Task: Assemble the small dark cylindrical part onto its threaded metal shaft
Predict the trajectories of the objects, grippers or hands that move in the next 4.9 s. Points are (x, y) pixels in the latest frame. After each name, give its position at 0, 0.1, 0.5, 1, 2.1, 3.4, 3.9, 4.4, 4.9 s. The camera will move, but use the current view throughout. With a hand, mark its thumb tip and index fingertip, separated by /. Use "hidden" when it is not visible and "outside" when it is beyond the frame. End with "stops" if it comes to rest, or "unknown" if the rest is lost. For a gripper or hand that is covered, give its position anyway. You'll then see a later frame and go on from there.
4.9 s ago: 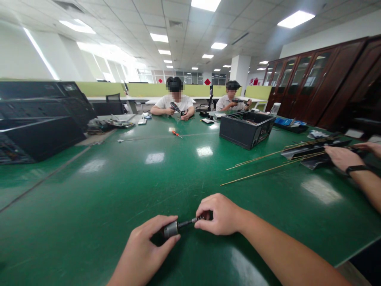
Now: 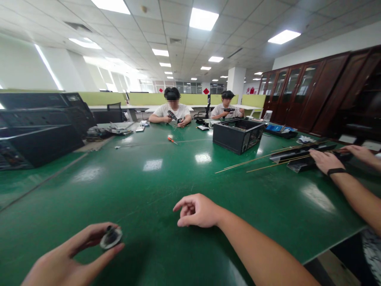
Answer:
dark and silver cylindrical part with threaded shaft: hidden (147, 220) (171, 215) (172, 217) (171, 218) stops
right hand: (177, 230)/(173, 214) (186, 216)/(178, 199) (186, 222)/(179, 203) (180, 228)/(180, 219) (179, 223)/(179, 221) stops

